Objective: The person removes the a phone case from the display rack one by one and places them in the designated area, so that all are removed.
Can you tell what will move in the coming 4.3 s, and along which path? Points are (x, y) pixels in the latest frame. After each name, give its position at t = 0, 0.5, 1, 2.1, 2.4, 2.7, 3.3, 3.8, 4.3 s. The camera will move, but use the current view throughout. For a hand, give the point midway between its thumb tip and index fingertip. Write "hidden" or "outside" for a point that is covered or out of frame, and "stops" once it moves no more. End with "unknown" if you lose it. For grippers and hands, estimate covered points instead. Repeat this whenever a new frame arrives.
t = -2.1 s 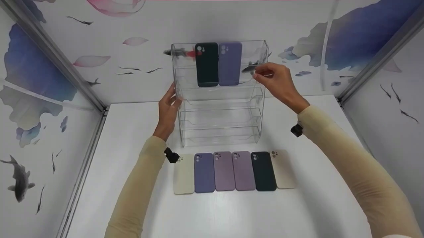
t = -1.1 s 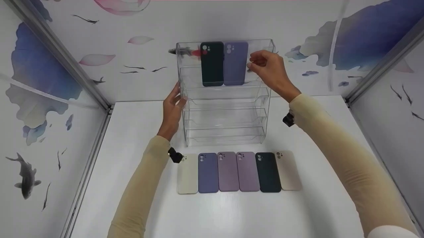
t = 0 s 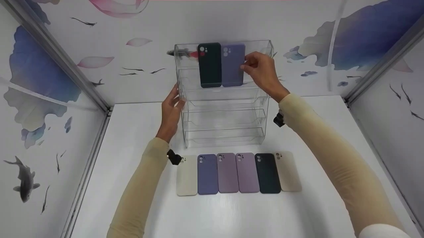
purple phone case: (233, 65) (239, 57) (254, 65) (269, 97) (272, 104) (280, 111) (293, 127) (299, 135) (306, 144)
right hand: (245, 66) (251, 60) (266, 69) (281, 99) (284, 105) (292, 112) (303, 129) (310, 137) (317, 143)

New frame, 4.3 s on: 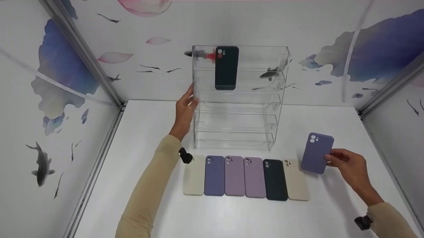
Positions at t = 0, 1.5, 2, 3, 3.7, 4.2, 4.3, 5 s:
purple phone case: (317, 153) (318, 177) (316, 178) (320, 181) stops
right hand: (328, 153) (328, 174) (326, 176) (325, 130) (314, 105) (302, 96) (299, 93) (271, 84)

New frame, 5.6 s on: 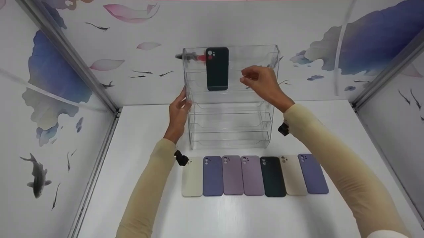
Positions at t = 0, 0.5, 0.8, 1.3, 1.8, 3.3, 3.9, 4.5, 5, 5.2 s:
dark green phone case: (217, 68) (217, 68) (217, 68) (217, 68) (217, 69) (260, 73) (284, 85) (297, 101) (297, 114) (296, 120)
right hand: (244, 78) (237, 73) (233, 73) (231, 73) (228, 72) (271, 79) (295, 91) (309, 107) (309, 119) (307, 124)

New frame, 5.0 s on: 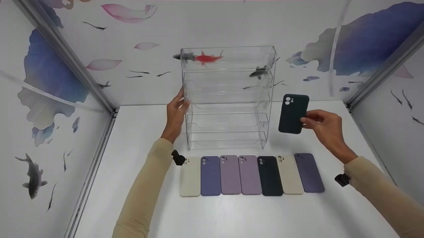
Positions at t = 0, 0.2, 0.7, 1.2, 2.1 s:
dark green phone case: (293, 114) (292, 120) (286, 131) (287, 135) (286, 136)
right hand: (304, 119) (303, 124) (298, 133) (297, 136) (296, 137)

